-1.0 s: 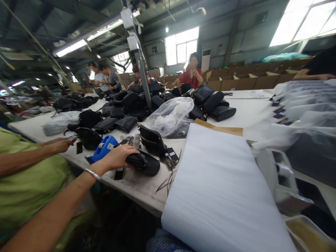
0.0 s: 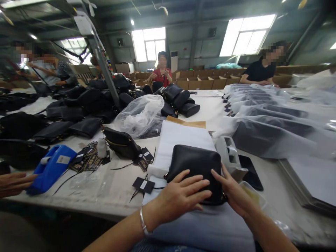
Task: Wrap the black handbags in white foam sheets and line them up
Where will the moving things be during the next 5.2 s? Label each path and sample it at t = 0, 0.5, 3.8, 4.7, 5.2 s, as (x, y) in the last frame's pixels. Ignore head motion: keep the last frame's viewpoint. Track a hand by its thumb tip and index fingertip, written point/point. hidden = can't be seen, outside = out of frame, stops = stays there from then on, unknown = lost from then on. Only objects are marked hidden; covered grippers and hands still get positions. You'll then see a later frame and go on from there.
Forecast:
black handbag with strap: (195, 174) (192, 168) (185, 162) stops
white foam sheet: (192, 196) (192, 196) (192, 196) (192, 196) (186, 156)
left hand: (202, 207)/(211, 193) (160, 173)/(167, 161) (184, 168)/(188, 155) (183, 168)/(188, 152) (175, 132)/(181, 121)
right hand: (214, 168)/(217, 158) (211, 164)/(219, 154) (235, 119)/(236, 110) (191, 130)/(190, 131) (199, 137)/(193, 136)

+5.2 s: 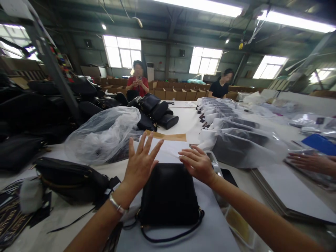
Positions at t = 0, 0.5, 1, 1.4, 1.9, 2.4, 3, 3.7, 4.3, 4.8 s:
white foam sheet: (171, 189) (170, 190) (170, 195) (171, 196) (168, 218) (165, 224) (166, 228) (168, 195) (169, 190) (169, 194)
left hand: (155, 158)/(162, 143) (158, 185)/(162, 187) (153, 197)/(158, 193) (169, 201)/(170, 183) (178, 243)/(176, 198) (162, 230)/(173, 200) (163, 232)/(173, 200) (161, 209)/(172, 197) (155, 204)/(171, 191) (158, 198)/(170, 185)
right hand: (183, 160)/(177, 159) (187, 183)/(178, 174) (196, 193)/(189, 192) (196, 198)/(187, 194) outside outside outside (189, 196)/(187, 198) (189, 197)/(185, 189) (193, 196)/(184, 193)

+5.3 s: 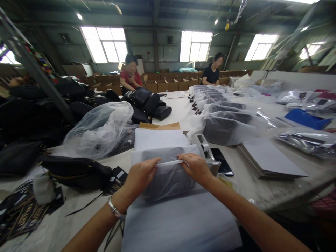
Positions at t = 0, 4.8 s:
left hand: (154, 166)/(160, 159) (169, 170)/(170, 157)

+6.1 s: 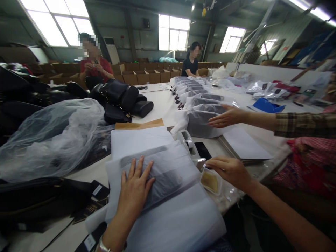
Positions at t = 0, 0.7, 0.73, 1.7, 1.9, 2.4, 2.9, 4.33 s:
black handbag with strap: (151, 176) (151, 176) (151, 176) (151, 176) (151, 176) (151, 176) (152, 179) (145, 181)
white foam sheet: (153, 176) (153, 176) (153, 176) (153, 176) (153, 176) (153, 176) (154, 178) (146, 180)
strip of clear tape: (202, 164) (155, 151) (156, 151) hidden hidden hidden hidden hidden
strip of clear tape: hidden hidden hidden hidden (201, 164) (205, 168) (181, 165) (132, 159)
left hand: (150, 177)/(151, 162) (148, 178)/(152, 161) (148, 178)/(152, 161) (149, 178)/(151, 162) (147, 177)/(151, 162) (150, 176)/(151, 162) (134, 169)/(138, 155) (129, 171)/(125, 152)
right hand: (209, 167)/(204, 166) (157, 157)/(156, 148) (157, 157)/(156, 147) (200, 156)/(199, 156) (207, 164)/(203, 162) (209, 168)/(206, 170) (182, 169)/(181, 169) (135, 162)/(137, 157)

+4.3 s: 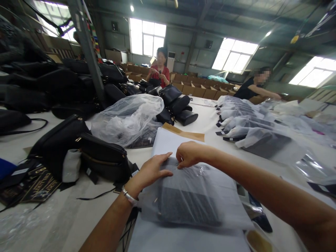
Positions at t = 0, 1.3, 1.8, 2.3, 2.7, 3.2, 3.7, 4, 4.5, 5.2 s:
black handbag with strap: (188, 195) hidden (182, 176) (195, 159) (228, 138) (254, 148) (287, 160) stops
white foam sheet: (190, 195) hidden (182, 174) (195, 159) (222, 138) (251, 147) (288, 159) stops
black handbag with gold zipper: (104, 160) (104, 160) (104, 160) (104, 160) (104, 160) (104, 160) (104, 160) (105, 163) (111, 165) (192, 179)
left hand: (172, 173)/(172, 153) (207, 176)/(197, 157) (179, 147)/(180, 139) (176, 161)/(166, 147) (215, 149)/(208, 133) (195, 178)/(194, 162) (77, 160)/(67, 147) (86, 171)/(81, 159) (66, 195)/(48, 177) (132, 192)/(143, 178)

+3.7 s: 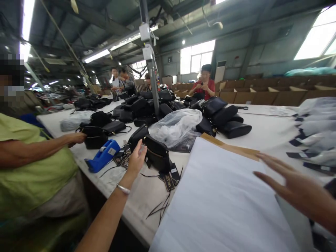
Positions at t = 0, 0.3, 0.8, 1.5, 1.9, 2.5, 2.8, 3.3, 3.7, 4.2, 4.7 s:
black handbag with gold zipper: (157, 154) (157, 155) (160, 156) (220, 184) (232, 205) (224, 204) (224, 213) (226, 212) stops
left hand: (146, 147)/(142, 140) (148, 155)/(146, 149) (140, 163)/(135, 153) (170, 177)/(178, 170) (187, 206)/(195, 185) (177, 185)/(187, 181) (162, 198)/(183, 190) (215, 235)/(236, 220) (213, 230)/(233, 220) (209, 233)/(234, 222) (211, 220)/(231, 220)
right hand: (248, 173)/(244, 153) (167, 157)/(172, 142) (165, 148)/(166, 148) (270, 222)/(242, 201) outside/(265, 233) outside/(255, 236) outside/(247, 246) outside outside (260, 185)/(255, 185) (230, 162)/(230, 160)

